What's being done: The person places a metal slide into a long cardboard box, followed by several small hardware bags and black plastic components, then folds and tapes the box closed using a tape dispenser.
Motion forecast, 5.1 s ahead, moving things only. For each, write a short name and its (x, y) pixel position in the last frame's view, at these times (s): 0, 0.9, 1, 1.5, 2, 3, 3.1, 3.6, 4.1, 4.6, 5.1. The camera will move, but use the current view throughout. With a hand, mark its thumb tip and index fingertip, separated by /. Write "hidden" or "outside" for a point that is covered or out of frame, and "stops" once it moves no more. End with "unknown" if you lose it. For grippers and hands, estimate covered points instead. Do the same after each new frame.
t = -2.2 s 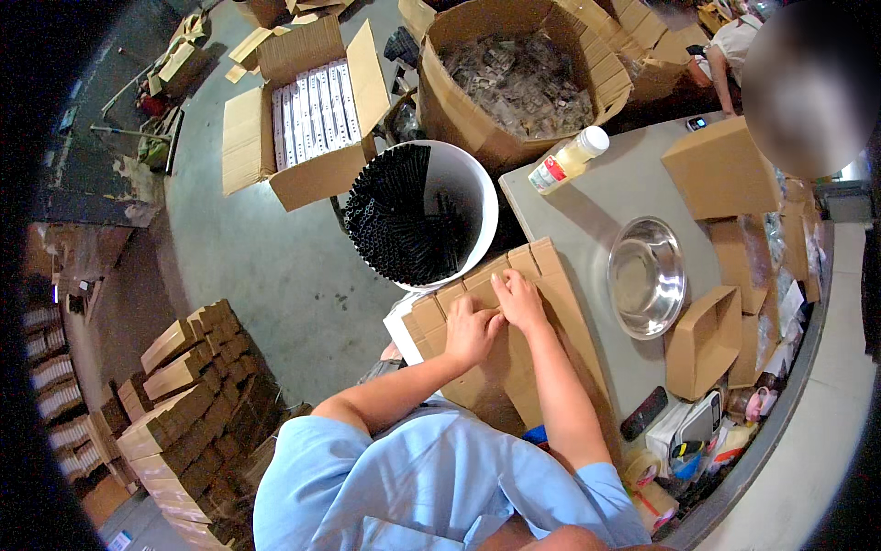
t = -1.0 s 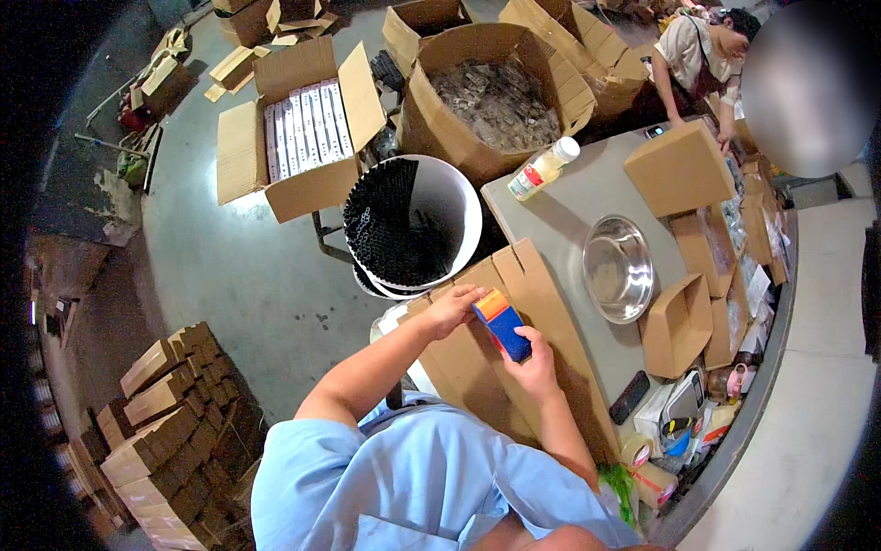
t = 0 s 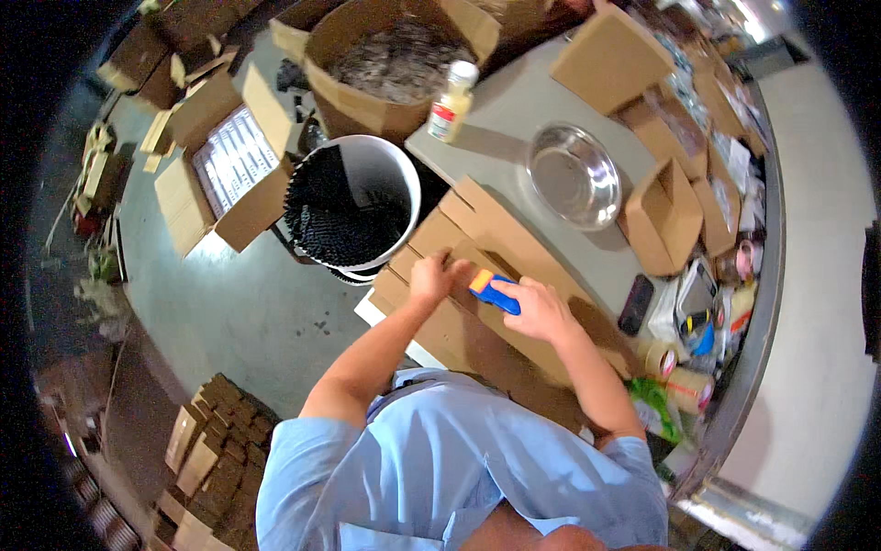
long folded cardboard box: (512, 333) (565, 369) (548, 367) (535, 367) (515, 361) (512, 361) (516, 363) (510, 361) (496, 345) (480, 340) (409, 390)
orange and blue tape dispenser: (496, 291) (603, 387) (603, 387) (603, 387) (603, 387) (625, 409) (618, 404) (602, 395) (586, 409) stops
left hand: (463, 262)/(450, 251) (501, 345)/(540, 320) (463, 347)/(507, 319) (566, 387)/(590, 373) (559, 383)/(565, 368) (563, 370)/(554, 368) (568, 369)/(559, 368) (552, 407)/(558, 385) (423, 319)/(428, 285) (345, 263)/(357, 264) (435, 324)/(450, 318)
right hand: (515, 319)/(501, 287) (602, 392)/(623, 387) (589, 406)/(611, 413) (552, 380)/(572, 393) (539, 379)/(546, 387) (610, 409)/(613, 410) (605, 405)/(610, 406) (595, 393)/(599, 399) (566, 398)/(580, 393) (572, 375)/(578, 371) (439, 483)/(426, 458)

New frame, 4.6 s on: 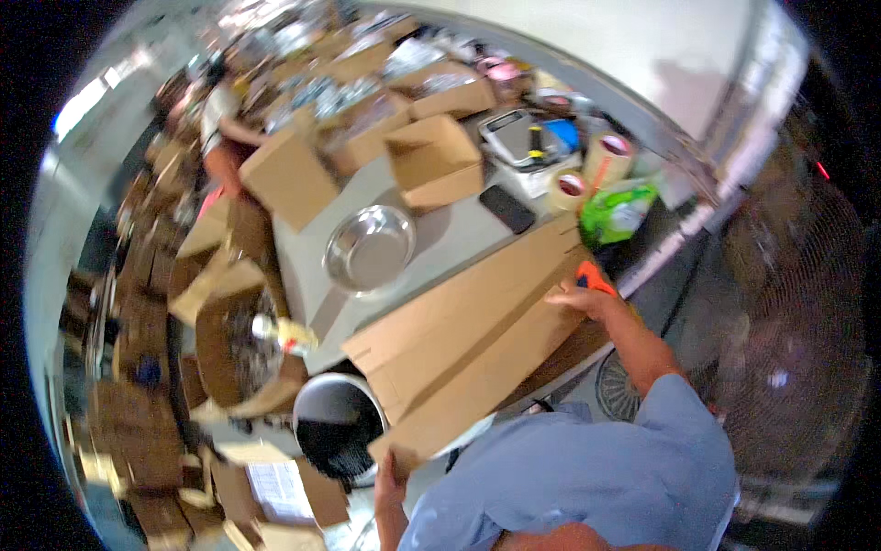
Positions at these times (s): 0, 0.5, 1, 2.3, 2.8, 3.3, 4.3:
long folded cardboard box: (482, 377) (495, 455) outside outside hidden hidden hidden
left hand: (381, 458)/(390, 448) (432, 421)/(439, 403) (564, 529)/(578, 514) outside/(529, 541) (522, 528)/(521, 516) (351, 436)/(351, 429) (359, 414)/(360, 402)
right hand: (544, 299)/(553, 283) (611, 454)/(587, 454) outside outside outside (573, 522)/(576, 518) (503, 417)/(507, 403)

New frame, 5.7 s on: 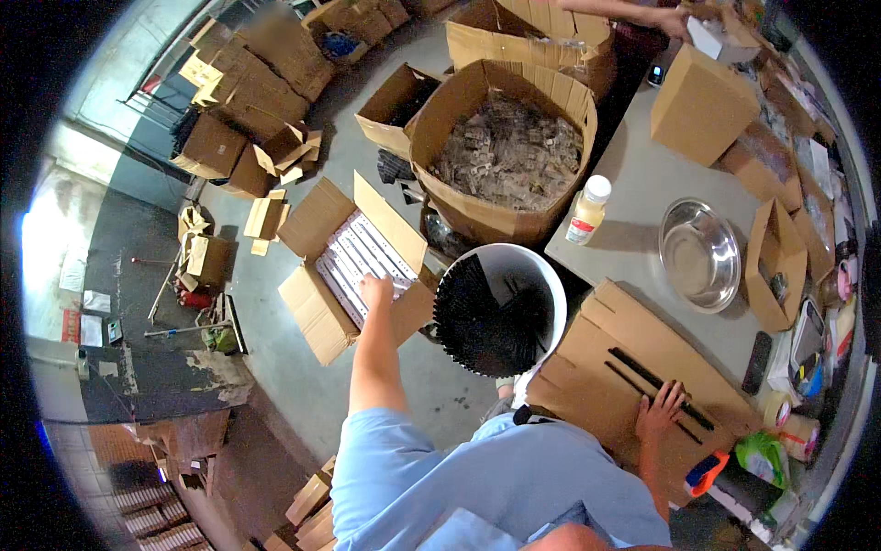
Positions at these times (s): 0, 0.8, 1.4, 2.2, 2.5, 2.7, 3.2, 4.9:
orange and blue tape dispenser: (706, 472) (706, 472) (706, 472) (706, 472) (714, 454) (751, 383) (726, 337) (726, 337)
bunch of black rods: (658, 393) (662, 378) (672, 386) (720, 416) stops
white metal drawer slide: (363, 275) (363, 275) (373, 282) (665, 386) (663, 380) (662, 377) (645, 365) (645, 365)
bag of black plastic components: (762, 268) (762, 268) (762, 268) (762, 268) (762, 268) (762, 268) (762, 268) (674, 397)
bag of black plastic components: (778, 285) (778, 285) (778, 285) (778, 285) (778, 285) (778, 285) (779, 277) (704, 415)
left hand: (384, 273)/(368, 277) (360, 288)/(358, 290) (369, 287)/(363, 286) (590, 350)/(609, 336) (598, 351)/(614, 332) (606, 365)/(624, 342) (618, 399)/(634, 382) (675, 412)/(673, 393)
right hand: (646, 397)/(668, 382) (670, 409)/(712, 406) (679, 414)/(710, 415) (689, 433)/(708, 428) (696, 455)/(704, 447) (726, 401)/(731, 393) (763, 292)/(768, 288) (669, 426)/(688, 415)

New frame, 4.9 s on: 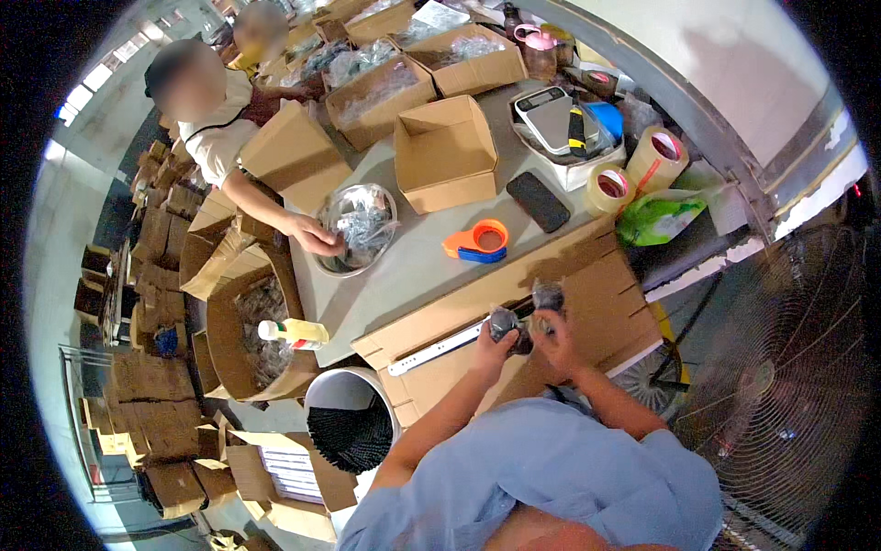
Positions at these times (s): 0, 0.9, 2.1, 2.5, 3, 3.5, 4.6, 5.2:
bag of black plastic components: (502, 325) (523, 336) (520, 312) stops
clear bag of dark hardware: hidden hidden hidden hidden (355, 237) (515, 269) (578, 287) (580, 290)
left hand: (516, 332)/(505, 320) (541, 353)/(535, 340) (536, 343)/(535, 314) (527, 326)/(512, 293) (371, 245)/(366, 240) (454, 274)/(458, 271) (514, 372)/(505, 340) (509, 401)/(513, 348)
right hand: (530, 342)/(539, 314) (523, 329)/(527, 312) (545, 309)/(544, 290) (554, 301)/(558, 290) (556, 297)/(565, 286) (529, 262)/(530, 253) (573, 306)/(570, 278) (575, 314)/(569, 282)

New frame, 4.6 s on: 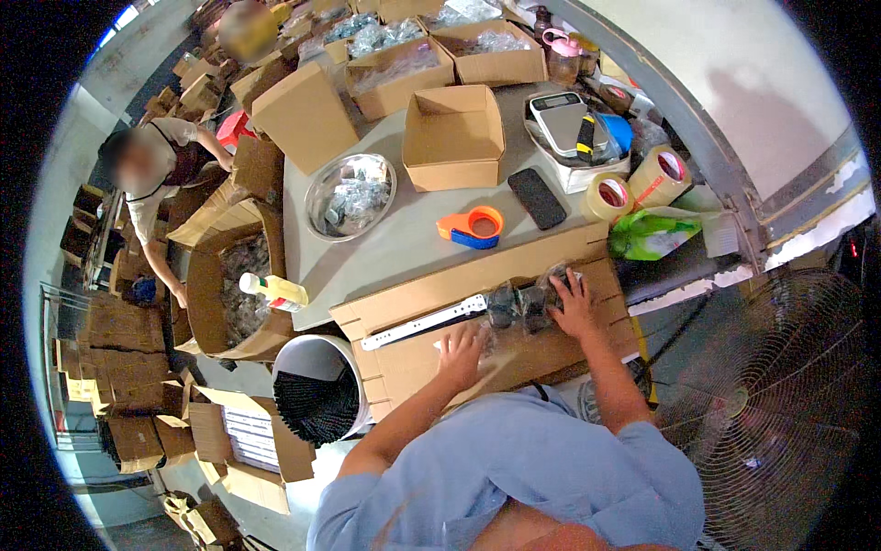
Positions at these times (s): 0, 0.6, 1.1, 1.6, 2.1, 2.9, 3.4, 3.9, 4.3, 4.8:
bunch of black bent hooks: hidden hidden hidden (361, 194) (361, 194) (361, 194) (362, 208) (358, 186) (504, 244) (543, 298)
creased cardboard box blank: (489, 325) (489, 325) (477, 330) (456, 327) (463, 328) (465, 325) (467, 324) (463, 329) (465, 329) (471, 328)
left hand: (486, 364)/(482, 330) (479, 392)/(489, 339) (470, 359)/(487, 333) (491, 344)/(489, 339) (518, 357)/(508, 344) (513, 346)/(512, 347) (517, 347)/(517, 345) (510, 350)/(507, 347) (497, 361)/(496, 344) (496, 368)/(495, 344)
right hand: (554, 306)/(554, 278) (555, 314)/(553, 282) (550, 294)/(550, 274) (422, 250)/(423, 244) (376, 171)/(384, 166) (351, 178)/(351, 170) (341, 199)/(351, 194) (348, 186)/(347, 182) (489, 251)/(486, 244) (548, 308)/(532, 296)

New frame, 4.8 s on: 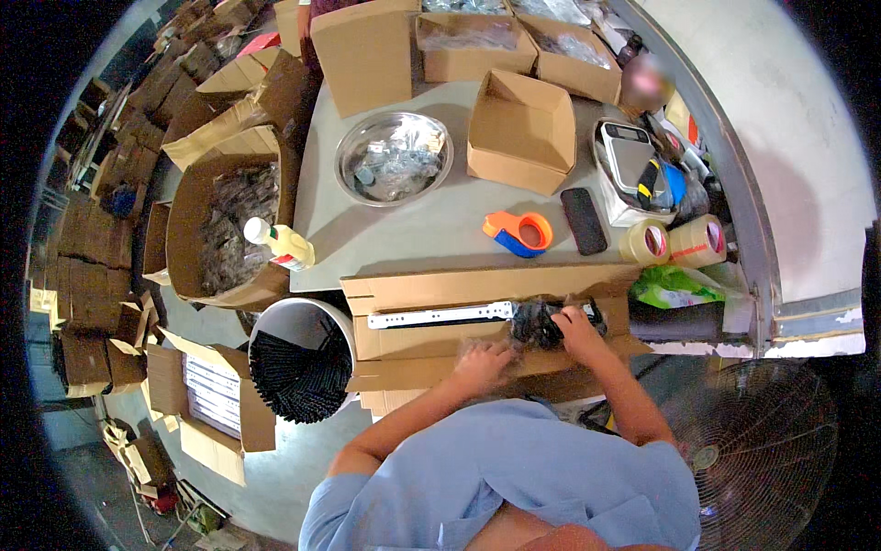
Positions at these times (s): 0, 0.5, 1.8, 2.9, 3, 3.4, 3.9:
clear bag of dark hardware: (589, 317) (589, 317) (572, 314) (586, 313) stops
bunch of black bent hooks: (564, 320) (563, 324) (557, 330) (583, 318) (583, 318) (572, 324) (562, 340)
left hand: (507, 378)/(512, 354) (517, 384)/(518, 357) (512, 384)/(513, 353) (507, 389)/(513, 358) (506, 389)/(512, 358) (514, 378)/(512, 357) (522, 351)/(524, 340)
right hand: (567, 331)/(556, 316) (560, 337)/(557, 319) (563, 312)/(563, 291) (539, 342)/(548, 313) (538, 341)/(550, 313) (583, 334)/(578, 327) (581, 348)/(576, 341)

